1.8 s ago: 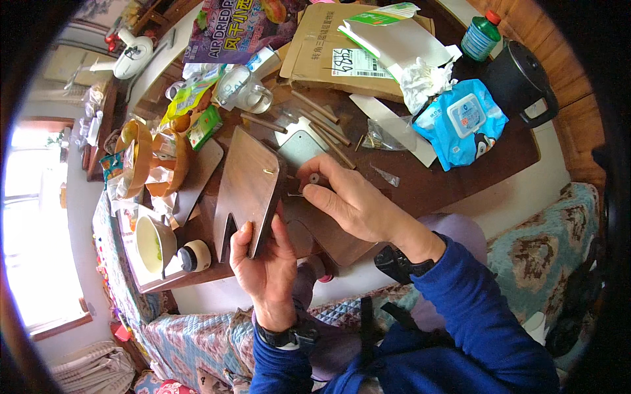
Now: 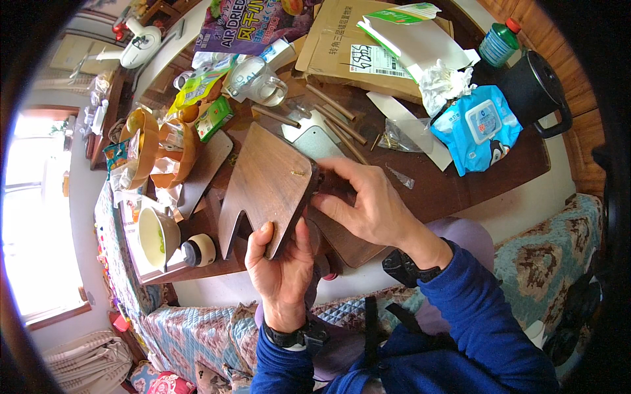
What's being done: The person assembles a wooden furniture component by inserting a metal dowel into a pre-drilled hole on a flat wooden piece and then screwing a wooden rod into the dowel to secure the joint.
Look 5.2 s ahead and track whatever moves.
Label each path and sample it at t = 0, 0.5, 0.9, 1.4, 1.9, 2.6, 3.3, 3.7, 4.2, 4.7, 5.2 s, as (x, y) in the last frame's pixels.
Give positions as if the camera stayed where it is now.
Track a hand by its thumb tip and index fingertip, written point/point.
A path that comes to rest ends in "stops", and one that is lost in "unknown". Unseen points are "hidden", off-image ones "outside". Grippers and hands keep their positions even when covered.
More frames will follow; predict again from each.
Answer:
L-shaped wooden board: (268, 185) (274, 186) (276, 182) (288, 168) (288, 168) (293, 173) (294, 178) (300, 180) (280, 171) (298, 169) (298, 170)
brass threaded dowel: (297, 173) (312, 171) (312, 164) hidden hidden hidden hidden hidden hidden hidden hidden
left hand: (259, 229)/(269, 195) (260, 226)/(288, 204) (253, 225)/(256, 240) (305, 163)/(299, 164) (299, 159)/(295, 162) (306, 157)/(300, 162) (306, 155)/(299, 163) (313, 150)/(310, 157) (310, 204)/(306, 154) (296, 199)/(298, 153) (297, 199)/(299, 154)
right hand: (317, 194)/(317, 178) (325, 179)/(323, 177) (325, 176)/(322, 176) (322, 173)/(320, 169) (323, 181)/(324, 138) (315, 184)/(324, 164) (328, 183)/(327, 176) (328, 180)/(330, 173) (325, 195)/(322, 180) (324, 196)/(323, 190) (330, 191)/(329, 185)

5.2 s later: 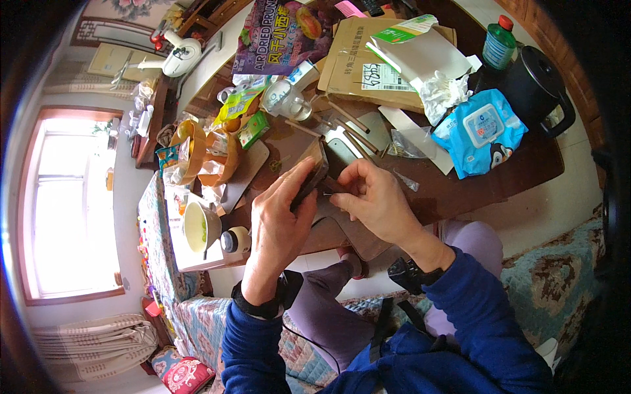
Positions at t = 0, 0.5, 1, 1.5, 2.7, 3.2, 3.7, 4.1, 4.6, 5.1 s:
dark wooden rod: (336, 187) (336, 188) (337, 187) (339, 188) (340, 188) (346, 198) (346, 200) (347, 203) (342, 193) (353, 209)
right hand: (334, 189)/(337, 186) (333, 195)/(338, 190) (332, 193)/(336, 186) (331, 190)/(333, 188) (334, 190)/(333, 192) (333, 192)/(332, 195) (331, 194)/(330, 198) (330, 197)/(327, 199) (334, 188)/(331, 195) (337, 192)/(330, 202)

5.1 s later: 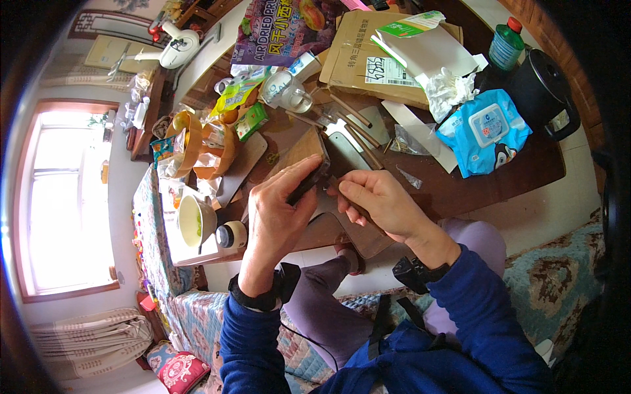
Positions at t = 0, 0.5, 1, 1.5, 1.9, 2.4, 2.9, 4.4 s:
L-shaped wooden board: (303, 164) (290, 165) (287, 164) (283, 173) (285, 169) (287, 165) (287, 166) (289, 175)
dark wooden rod: (355, 206) (350, 195) (375, 182) (357, 153) (350, 165) (348, 168) (348, 166) (333, 184)
left hand: (309, 190)/(314, 159) (300, 191)/(304, 161) (296, 188)/(300, 158) (289, 178)/(292, 146) (292, 174)/(293, 143) (293, 172)/(293, 140) (293, 171)/(295, 141) (293, 185)/(291, 139)
right hand: (339, 187)/(332, 198) (346, 204)/(341, 189) (369, 162)/(375, 155) (386, 163)/(373, 154) (378, 174)/(366, 168) (372, 180)/(362, 173) (374, 180)/(364, 172) (353, 204)/(345, 195)

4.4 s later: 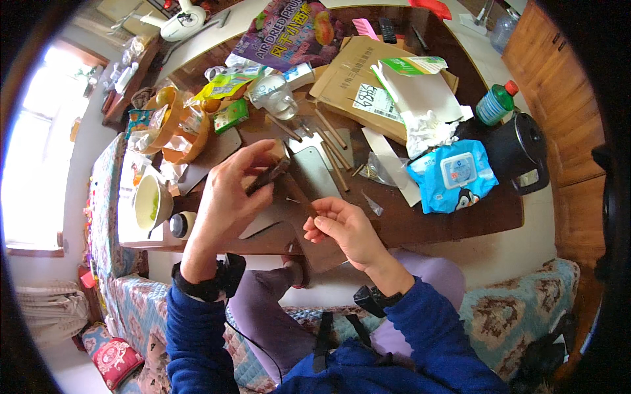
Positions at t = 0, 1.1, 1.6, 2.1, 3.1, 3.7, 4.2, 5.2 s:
L-shaped wooden board: (262, 177) (258, 181) (258, 179) (252, 187) (272, 189) (275, 188) stops
dark wooden rod: (300, 195) (323, 207) (325, 209) (333, 203) hidden hidden hidden hidden
dark wooden rod: (284, 128) (284, 128) (284, 128) (284, 128) (284, 128) (284, 128) (285, 132) (293, 166)
brass threaded dowel: hidden hidden hidden hidden (323, 198) (321, 203) (318, 200) (306, 187)
left hand: (264, 187)/(272, 143) (307, 201)/(306, 186) (305, 194)/(304, 188) (315, 197)/(313, 187) (222, 168)/(212, 141) (265, 141)/(274, 128) (276, 137)/(278, 136) (263, 176)/(279, 164)
right hand: (316, 218)/(308, 208) (318, 212)/(319, 203) (317, 210)/(320, 203) (325, 210)/(320, 201) (325, 199)/(329, 212) (322, 204)/(327, 214) (321, 199)/(326, 210) (313, 189)/(319, 203)

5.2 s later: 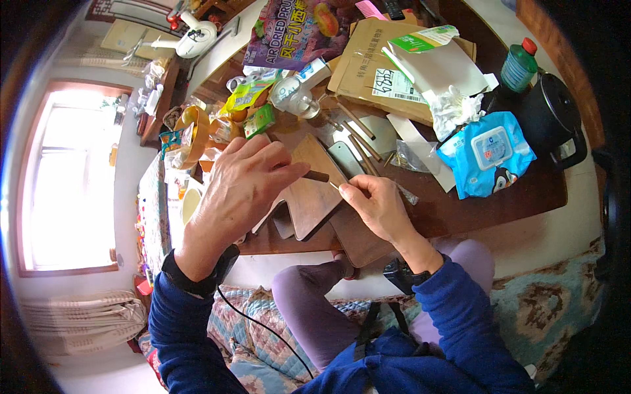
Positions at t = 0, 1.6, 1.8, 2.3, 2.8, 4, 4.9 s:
L-shaped wooden board: (308, 192) (301, 189) (302, 189) (310, 190) (308, 186) (295, 180) (295, 183)
dark wooden rod: hidden (349, 196) (350, 196) (356, 195) (354, 190) (361, 194) (363, 196)
dark wooden rod: (304, 173) (296, 171) (297, 171) (316, 173) (305, 178) (325, 226) (324, 233)
left hand: (284, 183)/(299, 169) (276, 178)/(291, 168) (277, 178)/(292, 168) (299, 183)/(310, 171) (291, 187)/(306, 176) (315, 213)/(325, 180) (316, 216)/(322, 195)
right hand: (341, 187)/(350, 199) (340, 199)/(341, 189) (342, 200)/(344, 189) (345, 202)/(343, 190) (344, 195)/(341, 185) (336, 192)/(335, 186) (340, 193)/(340, 190)

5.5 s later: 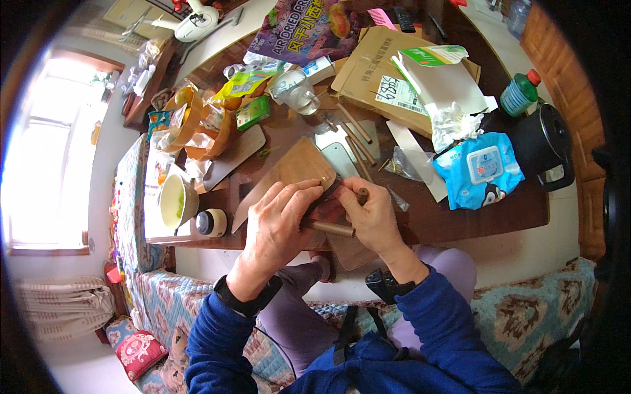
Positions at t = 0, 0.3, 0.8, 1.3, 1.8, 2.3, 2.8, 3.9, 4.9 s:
L-shaped wooden board: (291, 177) (292, 176) (293, 175) (302, 188) stops
dark wooden rod: (325, 227) (325, 224) (326, 225) (296, 175) (303, 166) (304, 167) (313, 169) (312, 172) (285, 145)
left hand: (309, 210)/(318, 190) (308, 211)/(317, 189) (320, 224)/(322, 189) (292, 186)/(299, 166) (295, 172)/(304, 159) (294, 168)/(300, 160) (299, 175)/(310, 163) (300, 179)/(307, 165) (275, 140)/(280, 144)
right hand: (336, 192)/(332, 195) (336, 186)/(334, 186) (338, 190)/(336, 188) (339, 189)/(333, 193) (338, 188)/(335, 191) (339, 192)/(344, 188) (336, 192)/(339, 187) (329, 191)/(326, 198) (333, 186)/(329, 195)

